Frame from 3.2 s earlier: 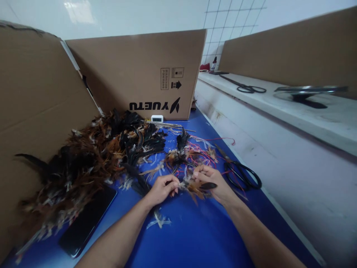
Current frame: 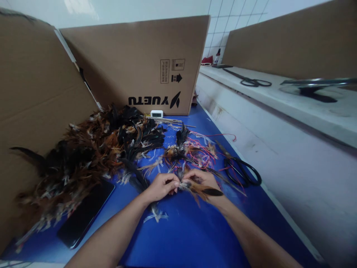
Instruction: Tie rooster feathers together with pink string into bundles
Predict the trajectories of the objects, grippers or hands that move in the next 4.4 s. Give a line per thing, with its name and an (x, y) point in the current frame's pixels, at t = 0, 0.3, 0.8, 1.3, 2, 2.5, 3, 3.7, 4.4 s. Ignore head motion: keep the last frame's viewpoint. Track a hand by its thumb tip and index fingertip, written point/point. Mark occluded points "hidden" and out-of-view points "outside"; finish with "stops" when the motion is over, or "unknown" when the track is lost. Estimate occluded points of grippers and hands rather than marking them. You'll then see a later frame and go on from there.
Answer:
right hand: (184, 181)/(184, 181) (184, 186)/(184, 184) (186, 180)/(186, 179) (183, 183)/(184, 182) (184, 182)/(184, 182) (184, 183)/(184, 182) (186, 185)/(185, 183) (188, 188)/(183, 184) (188, 188)/(183, 186)

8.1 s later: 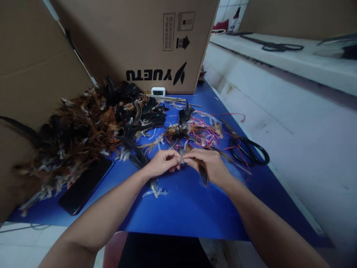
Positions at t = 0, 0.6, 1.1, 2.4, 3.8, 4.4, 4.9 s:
small bunch of brown and black feathers: (195, 163) (195, 163) (196, 164) (195, 163) (194, 163) (192, 163) (195, 155)
right hand: (187, 160)/(182, 160) (187, 160)/(183, 161) (187, 160)/(183, 161) (187, 160)/(183, 160) (186, 159)/(182, 160) (186, 159)/(180, 159) (191, 153)/(188, 154)

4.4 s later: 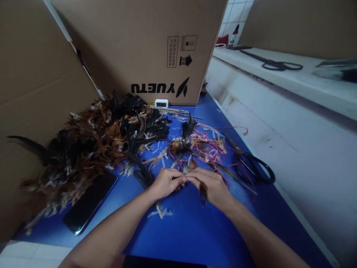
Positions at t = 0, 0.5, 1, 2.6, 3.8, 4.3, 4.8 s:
small bunch of brown and black feathers: (197, 182) (200, 175) (182, 153) (175, 153) (180, 157) (182, 156) (174, 152)
black smartphone: (91, 202) (91, 202) (91, 202) (91, 202) (99, 208) (96, 209) (144, 170)
left hand: (187, 178)/(185, 187) (186, 178)/(185, 184) (177, 164)/(176, 169) (170, 161)/(173, 164) (177, 168)/(178, 169) (177, 166)/(178, 169) unknown
right hand: (191, 179)/(185, 178) (196, 173)/(193, 174) (206, 161)/(203, 159) (115, 202)/(106, 199) (107, 217)/(87, 203) (97, 216)/(90, 206) (145, 172)/(154, 153)

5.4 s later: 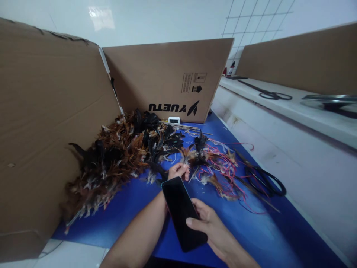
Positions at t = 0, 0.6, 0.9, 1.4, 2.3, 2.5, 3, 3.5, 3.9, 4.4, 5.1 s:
black smartphone: (184, 212) (204, 220) (215, 210) (227, 183) (224, 185) (225, 185) (227, 185) (229, 183) (230, 181) stops
right hand: (187, 221)/(183, 206) (213, 198)/(188, 196) (219, 192)/(199, 186) (237, 167)/(211, 166) (231, 170)/(207, 170) (231, 171)/(208, 170) (233, 171)/(210, 169) (237, 169)/(212, 167) (240, 167)/(214, 164) stops

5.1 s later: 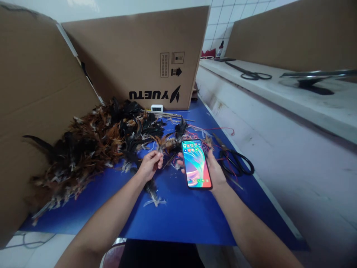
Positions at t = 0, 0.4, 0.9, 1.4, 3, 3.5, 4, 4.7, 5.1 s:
black smartphone: (196, 164) (197, 164) (200, 161) (205, 162) (276, 205) (277, 209) (276, 209) (271, 206) (269, 207)
right hand: (209, 149)/(185, 149) (209, 149)/(186, 149) (212, 148)/(190, 148) (216, 148)/(195, 147) (276, 188)/(264, 188) (280, 188)/(264, 190) (282, 189)/(269, 188) (286, 192)/(280, 191) (294, 193)/(284, 193)

